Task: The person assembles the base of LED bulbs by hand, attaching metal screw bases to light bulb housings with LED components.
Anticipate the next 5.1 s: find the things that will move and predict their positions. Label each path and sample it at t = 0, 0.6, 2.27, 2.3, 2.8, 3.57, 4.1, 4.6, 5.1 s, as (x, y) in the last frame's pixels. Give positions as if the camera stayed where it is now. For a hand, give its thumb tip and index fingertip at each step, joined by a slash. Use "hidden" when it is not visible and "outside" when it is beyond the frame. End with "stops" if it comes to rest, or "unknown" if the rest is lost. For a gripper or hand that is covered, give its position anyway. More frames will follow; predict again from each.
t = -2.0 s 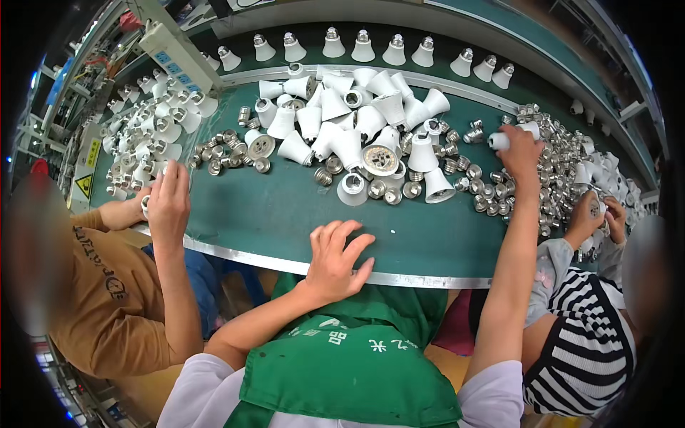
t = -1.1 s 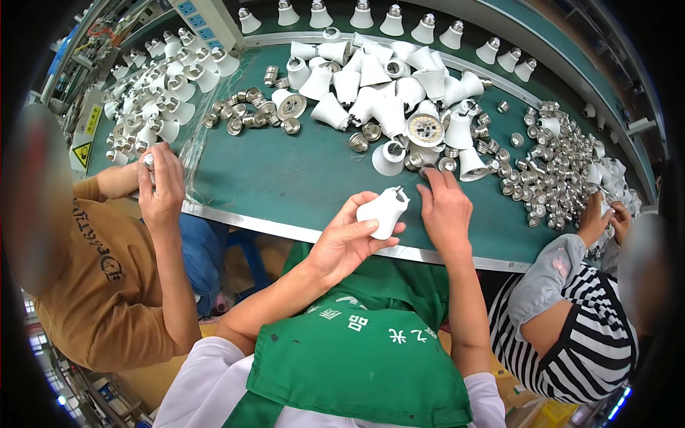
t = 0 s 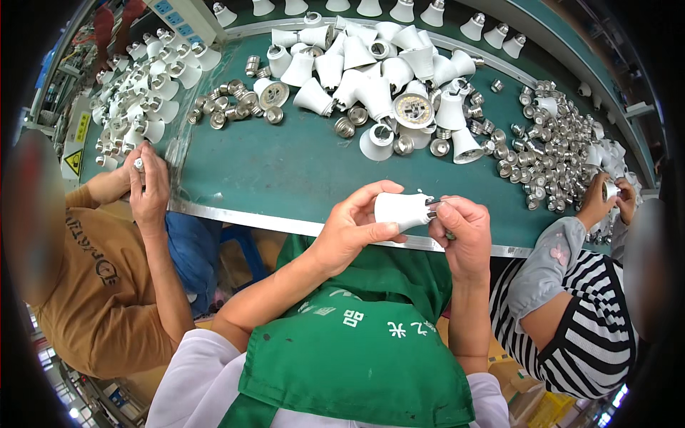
white bulb housing: (402, 211) (409, 218) (428, 258) (427, 258) (413, 241) (394, 254) (407, 206) (520, 41) (506, 48)
metal screw base: (451, 233) (446, 248) (461, 227) (460, 228) (447, 241) (425, 269) (452, 210) (533, 33) (514, 37)
left hand: (396, 226)/(398, 187) (403, 243)/(399, 190) (421, 275)/(430, 231) (423, 276)/(434, 234) (416, 249)/(415, 206) (385, 223)/(394, 225) (373, 206)/(391, 169) (372, 235)/(364, 210) (374, 233)/(363, 203)
right hand: (442, 205)/(430, 212) (439, 221)/(432, 223) (448, 226)/(466, 204) (448, 227)/(466, 207) (440, 239)/(448, 219) (415, 269)/(428, 240) (437, 221)/(445, 182) (532, 46)/(539, 40) (495, 80)/(508, 80)

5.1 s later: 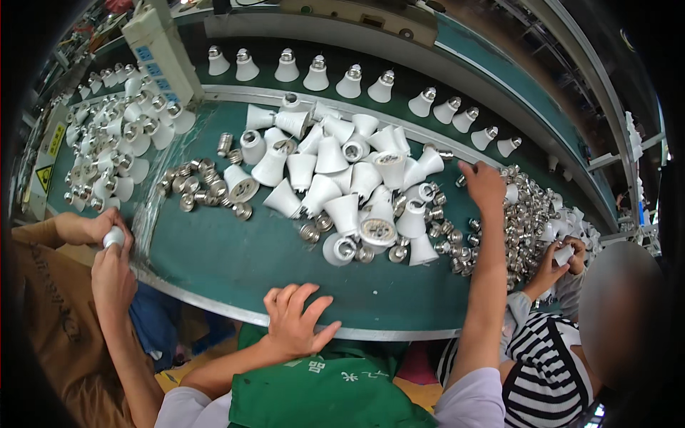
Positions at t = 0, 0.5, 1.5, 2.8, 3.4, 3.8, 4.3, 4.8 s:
white bulb housing: hidden hidden hidden outside (405, 281) (382, 296) (408, 285) (417, 284)
metal screw base: (461, 181) (459, 241) (445, 269) (398, 313) (408, 312) (395, 315) (419, 313) hidden
left hand: (334, 324)/(325, 300) (388, 262)/(402, 233) unknown
right hand: (464, 172)/(477, 171) (448, 246)/(458, 224) (431, 263)/(435, 254) (386, 310)/(385, 301) (392, 311)/(396, 285) (398, 297)/(396, 272) (418, 290)/(420, 263) (429, 291)/(431, 265)

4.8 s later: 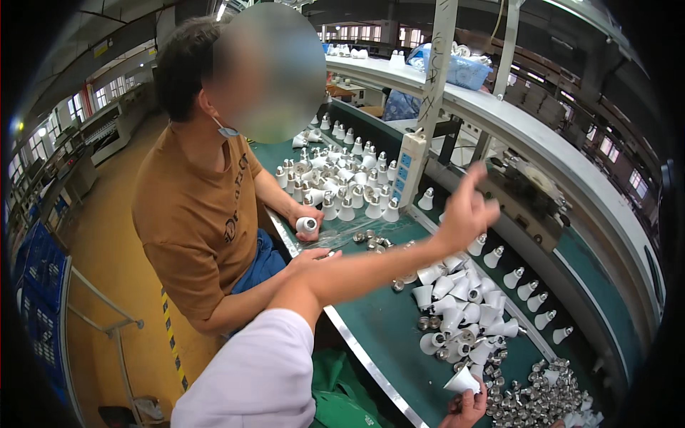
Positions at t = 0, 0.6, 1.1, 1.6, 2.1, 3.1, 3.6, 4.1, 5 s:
white bulb housing: (462, 382) (455, 378) (448, 378) (424, 393) (409, 391) (406, 351) (410, 366) (397, 318) (405, 344)
metal screw base: hidden hidden hidden (443, 408) (443, 398) (444, 378) hidden hidden hidden
left hand: (494, 209)/(480, 170) (469, 99)/(450, 75) (497, 153)/(495, 133) (433, 374)/(435, 384) (409, 375)/(411, 390) (400, 336)/(414, 344) (401, 369)/(416, 357) (392, 319)/(405, 307) (398, 349)/(403, 334)
right hand: (467, 389)/(478, 375) (459, 386)/(468, 373) (450, 385)/(462, 370) (430, 400)/(439, 383) (412, 393)/(419, 380) (429, 363)/(441, 354) (431, 383)/(434, 389) (438, 371)/(438, 375) (437, 368)/(435, 370)

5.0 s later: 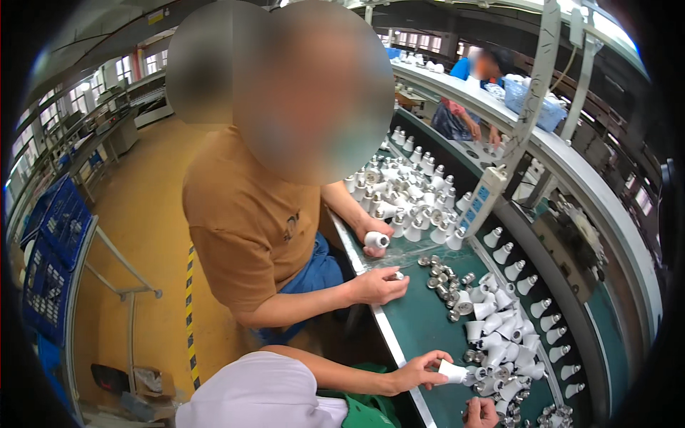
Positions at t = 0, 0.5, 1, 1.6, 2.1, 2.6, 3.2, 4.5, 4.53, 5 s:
white bulb housing: (453, 372) (453, 385) (457, 376) (454, 395) (451, 403) (453, 402) (451, 401) (444, 402) (444, 402) (445, 413)
metal screw base: hidden hidden (483, 414) hidden hidden (470, 426) (483, 425) (455, 418) (456, 419) (461, 427)
left hand: (446, 377)/(451, 362) (447, 389)/(454, 374) (451, 385)/(466, 361) (440, 405)/(462, 383) (436, 413)/(454, 399) (443, 408)/(462, 386) (451, 401)/(461, 391) (463, 386)/(454, 397) (463, 387)/(454, 397) (462, 396)/(454, 407)
right hand: (476, 398)/(473, 399) (525, 218)/(537, 170) (476, 398)/(481, 392) (475, 403)/(467, 407) (465, 410)/(462, 411) (462, 416)/(463, 416) (470, 426)/(478, 417) (436, 425)/(461, 412) (436, 426)/(461, 412) outside/(465, 419)

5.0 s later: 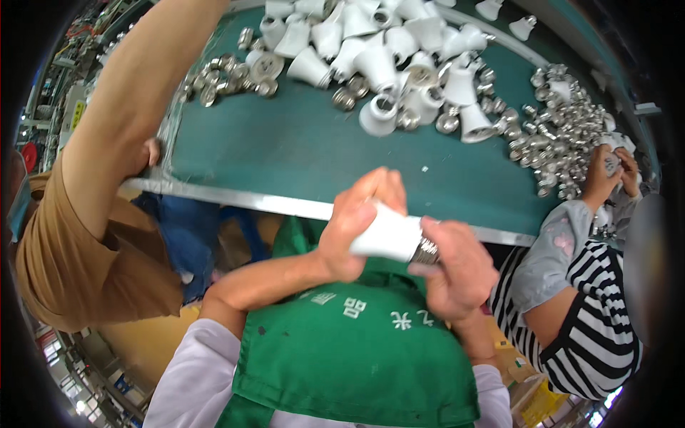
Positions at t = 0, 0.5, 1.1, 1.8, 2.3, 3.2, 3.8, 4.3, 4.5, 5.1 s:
white bulb housing: (385, 234) outside outside stops
metal screw base: (426, 251) (493, 1) outside outside outside outside outside outside hidden hidden
white bulb housing: hidden (388, 42) (388, 42) (370, 64) (433, 176) (453, 221) (439, 202) (435, 199) (433, 199) (436, 207)
metal screw base: (488, 39) (488, 39) (487, 52) (484, 141) (457, 192) (475, 217) (488, 237) (474, 237) (469, 237) hidden
left hand: (368, 207)/(390, 214) (373, 213)/(362, 175) (379, 204)/(374, 175) (381, 66)/(360, 55) (402, 161)/(409, 165) (439, 197)/(462, 202) (424, 199)/(440, 172) (427, 226)/(428, 183) (430, 223)/(429, 176) (433, 229)/(433, 189)
right hand: (409, 259)/(427, 221) (489, 9)/(497, 0) (486, 56)/(482, 45) (494, 144)/(489, 129) (417, 194)/(435, 154) (539, 222)/(545, 212) (453, 226)/(472, 190) (468, 212)/(475, 208) (473, 207)/(463, 207) (461, 210)/(455, 209)

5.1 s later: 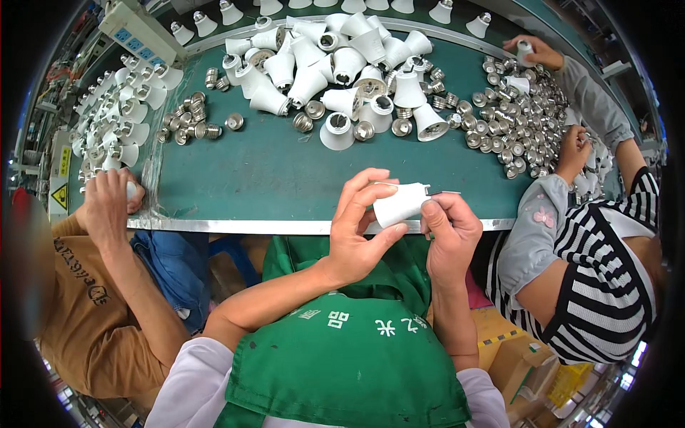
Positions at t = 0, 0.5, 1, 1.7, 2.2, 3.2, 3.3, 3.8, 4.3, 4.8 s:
white bulb housing: (401, 204) (399, 203) (398, 210) (394, 197) (373, 184) (389, 238) (389, 238) (378, 207) (380, 216) (375, 221)
metal screw base: hidden hidden (450, 235) (447, 226) (444, 190) (425, 211) (421, 213) (419, 226) (413, 226) (418, 198)
left hand: (404, 226)/(395, 187) (387, 218)/(389, 174) (392, 230)/(395, 181) (385, 219)/(385, 171) (370, 196)/(357, 156) (398, 263)/(411, 227) (395, 264)/(406, 228) (361, 203)/(375, 181) (369, 208)/(380, 198) (358, 204)/(375, 178)
right hand: (427, 203)/(423, 203) (423, 215)/(424, 208) (420, 222)/(419, 220) (420, 208)/(416, 199) (447, 188)/(437, 163) (412, 222)/(431, 196) (408, 224)/(426, 200) (406, 245)/(418, 209) (402, 245)/(413, 208) (409, 217)/(414, 177)

